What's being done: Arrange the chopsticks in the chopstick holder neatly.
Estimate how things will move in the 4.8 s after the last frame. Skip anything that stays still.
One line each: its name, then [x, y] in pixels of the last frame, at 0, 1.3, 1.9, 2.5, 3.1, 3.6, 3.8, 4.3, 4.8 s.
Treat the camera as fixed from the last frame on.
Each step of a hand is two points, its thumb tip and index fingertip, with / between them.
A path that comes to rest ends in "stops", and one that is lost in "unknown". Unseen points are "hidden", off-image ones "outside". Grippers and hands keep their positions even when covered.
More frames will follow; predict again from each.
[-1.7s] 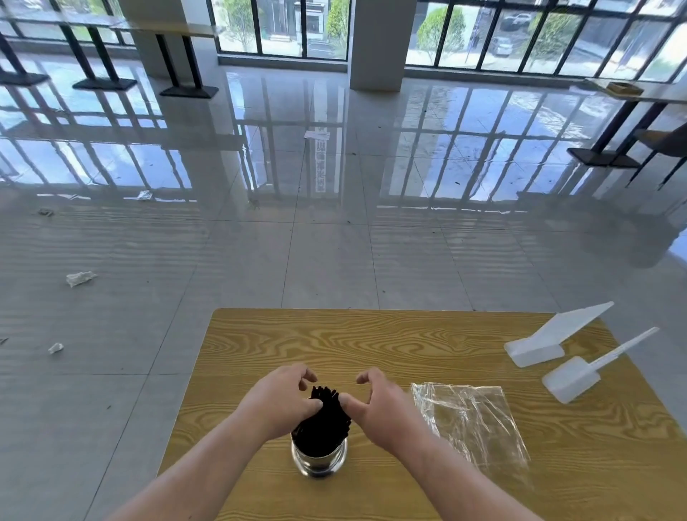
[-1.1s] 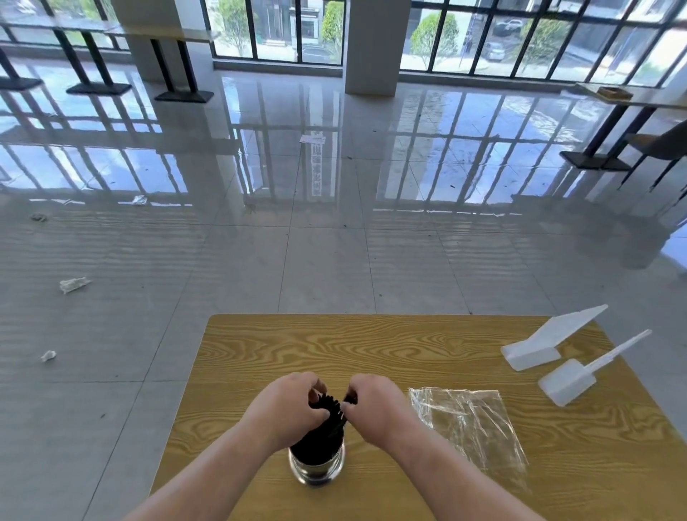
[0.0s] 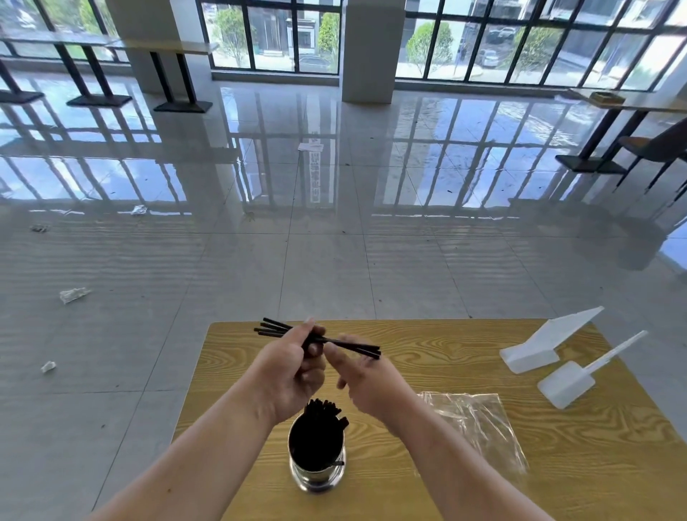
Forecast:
bunch of black chopsticks: hidden hidden hidden hidden [307, 371] [347, 331] [357, 337] [350, 355] hidden
left hand: [314, 321]/[320, 334] [328, 420]/[322, 405] [317, 404]/[317, 398] [318, 400]/[314, 399] [303, 341]/[295, 340] [288, 321]/[286, 322] [301, 353]/[302, 352] [298, 379]/[296, 376] [307, 403]/[299, 389]
right hand: [322, 345]/[330, 352] [330, 420]/[329, 413] [335, 407]/[333, 400] [343, 401]/[338, 399] [343, 389]/[336, 392] [336, 332]/[327, 350] [359, 314]/[338, 332] [340, 341]/[335, 363] [317, 394]/[322, 389]

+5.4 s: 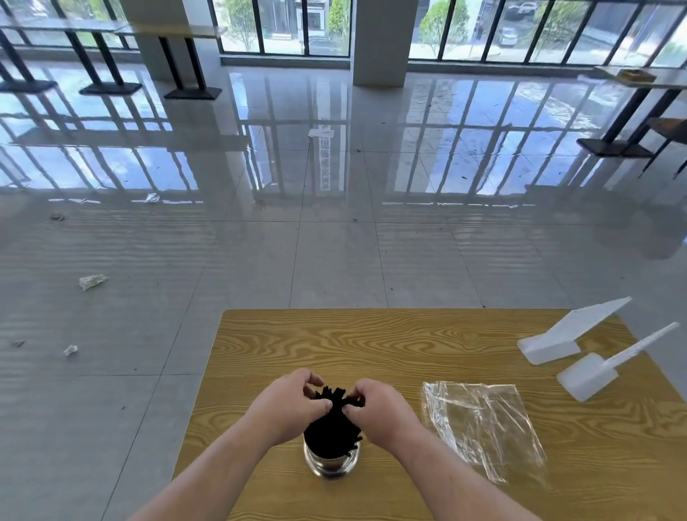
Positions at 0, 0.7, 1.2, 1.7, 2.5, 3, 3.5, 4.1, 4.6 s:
bunch of black chopsticks: hidden [370, 377] [348, 317] [330, 338] hidden hidden hidden hidden hidden
bunch of black chopsticks: hidden hidden hidden hidden hidden hidden hidden [349, 415] [373, 354]
left hand: [330, 400]/[324, 383] [341, 383]/[331, 398] [324, 299]/[357, 342] [336, 319]/[330, 350] [346, 368]/[326, 377] [330, 368]/[315, 395] [329, 386]/[320, 392] [326, 380]/[322, 391] [346, 350]/[329, 396]
right hand: [346, 406]/[349, 406] [375, 343]/[377, 350] [378, 299]/[379, 307] [340, 371]/[346, 364] [332, 413]/[340, 418] [366, 466]/[364, 436] [332, 449]/[348, 427] [351, 401]/[356, 405] [385, 335]/[391, 339]

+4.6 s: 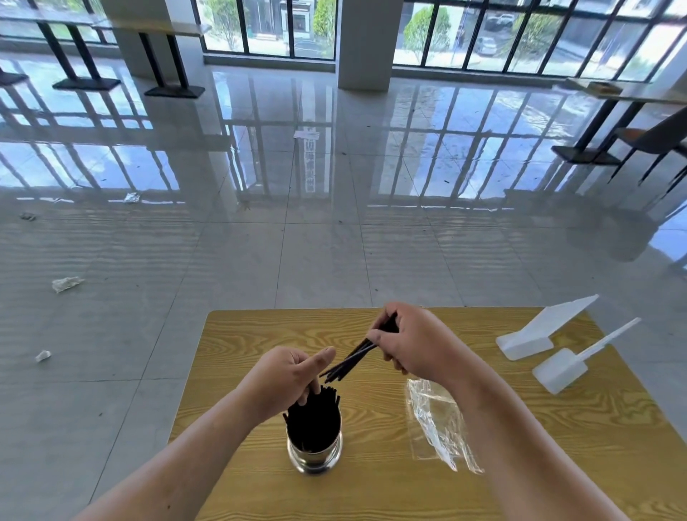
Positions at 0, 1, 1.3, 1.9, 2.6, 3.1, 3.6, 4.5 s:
bunch of black chopsticks: [360, 350] [313, 333] [327, 340] [324, 364] [332, 385] hidden hidden hidden
single black chopstick: hidden hidden hidden hidden hidden [376, 496] [376, 496] [387, 436]
left hand: [334, 347]/[316, 392] [314, 310]/[324, 336] [339, 324]/[328, 356] [339, 334]/[332, 346] [303, 365]/[298, 359] [312, 396]/[292, 381] [304, 397]/[296, 383] [303, 412]/[298, 395]
right hand: [371, 331]/[376, 336] [336, 364]/[347, 338] [325, 363]/[328, 362] [321, 380]/[329, 390] [320, 398]/[326, 407] [332, 408]/[330, 401] [367, 417]/[369, 420] [387, 423]/[393, 428]

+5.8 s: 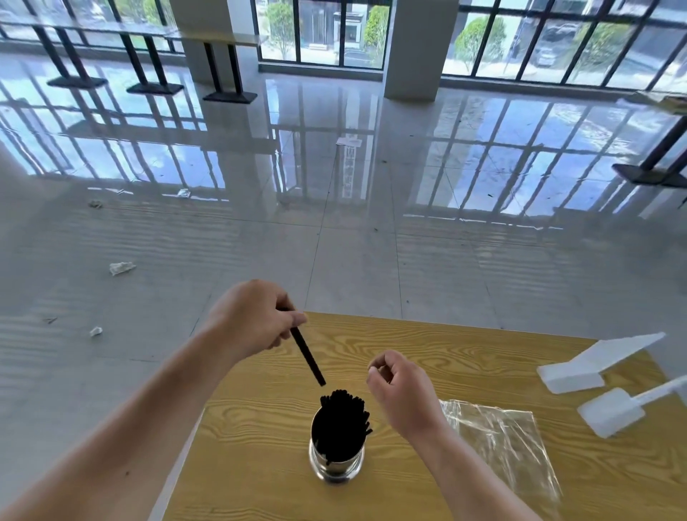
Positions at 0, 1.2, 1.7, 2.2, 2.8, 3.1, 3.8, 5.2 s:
bunch of black chopsticks: [302, 344] [349, 405] hidden hidden hidden hidden hidden hidden
left hand: [302, 317]/[292, 324] [321, 385]/[312, 381] [336, 408]/[339, 388] [353, 375]/[352, 365] [358, 410]/[343, 399] [337, 400]/[337, 401] [343, 400]/[339, 399] [310, 358]/[310, 361]
right hand: [371, 371]/[369, 380] [334, 401]/[349, 410] [350, 393]/[355, 364] [364, 381]/[366, 373] [357, 415]/[356, 405] [361, 413]/[357, 401] [363, 414]/[357, 406] [380, 326]/[359, 344]

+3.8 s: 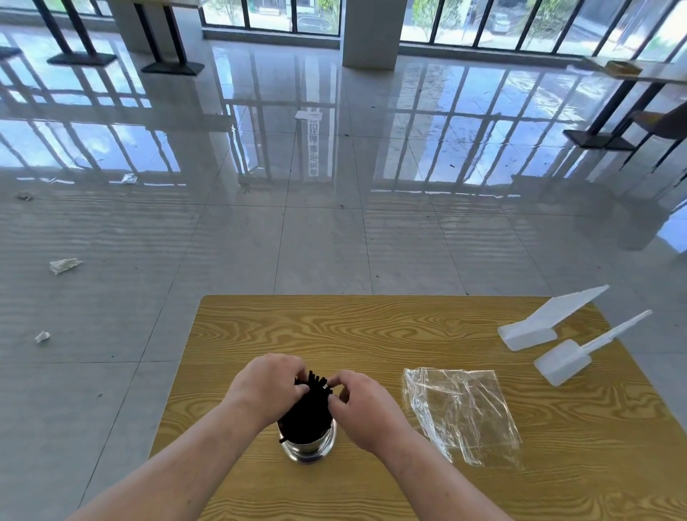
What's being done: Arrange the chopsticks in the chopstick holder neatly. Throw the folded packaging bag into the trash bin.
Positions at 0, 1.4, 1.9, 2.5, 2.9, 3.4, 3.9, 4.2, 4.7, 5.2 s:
bunch of black chopsticks: hidden [320, 332] [321, 379] hidden hidden hidden hidden hidden hidden hidden
bunch of black chopsticks: hidden hidden hidden hidden [285, 373] [325, 330] [319, 367] hidden hidden hidden
left hand: [307, 382]/[303, 382] [263, 344]/[266, 347] [295, 439]/[293, 410] [301, 430]/[298, 427] [276, 353]/[269, 359] [273, 332]/[274, 337] [296, 376]/[293, 366] [300, 362]/[297, 349] [360, 350]/[355, 334] [431, 364]/[421, 342]
right hand: [328, 394]/[322, 387] [336, 303]/[315, 324] [311, 359]/[326, 388] [318, 387]/[318, 380] [339, 358]/[337, 370] [329, 348]/[322, 343] [308, 352]/[318, 379] [313, 370]/[317, 367] [374, 357]/[377, 348] [449, 370]/[453, 357]

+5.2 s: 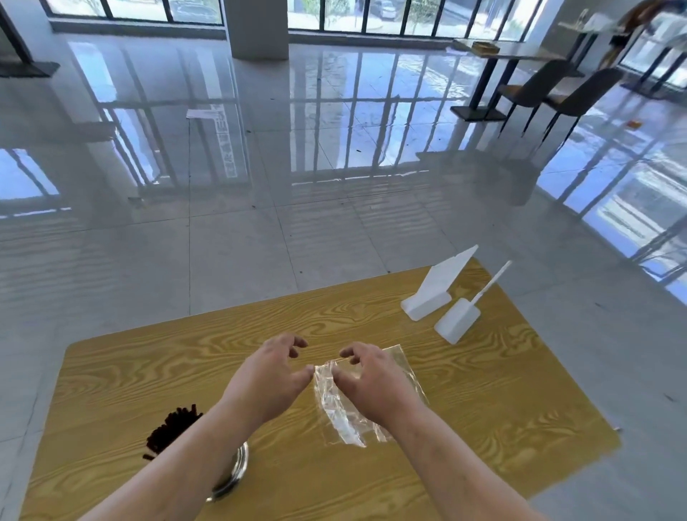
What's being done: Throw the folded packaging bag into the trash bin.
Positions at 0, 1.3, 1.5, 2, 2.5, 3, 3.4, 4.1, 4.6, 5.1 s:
clear plastic packaging bag: [363, 400] [363, 400] [363, 400] [375, 388] [388, 391] [359, 399] [349, 432] [407, 459] outside [590, 512]
left hand: [315, 364]/[306, 342] [353, 418]/[346, 390] [352, 420]/[348, 393] [362, 415]/[342, 390] [360, 406]/[371, 391] [349, 411]/[330, 398] [356, 436]/[350, 422] [386, 452]/[374, 462] outside/[496, 509] outside
right hand: [333, 365]/[341, 349] [396, 402]/[404, 376] [396, 408]/[404, 379] [393, 419]/[399, 392] [391, 370]/[390, 382] [362, 403]/[354, 399] [350, 426]/[326, 415] [424, 460]/[416, 444] outside [573, 491]/[549, 479]

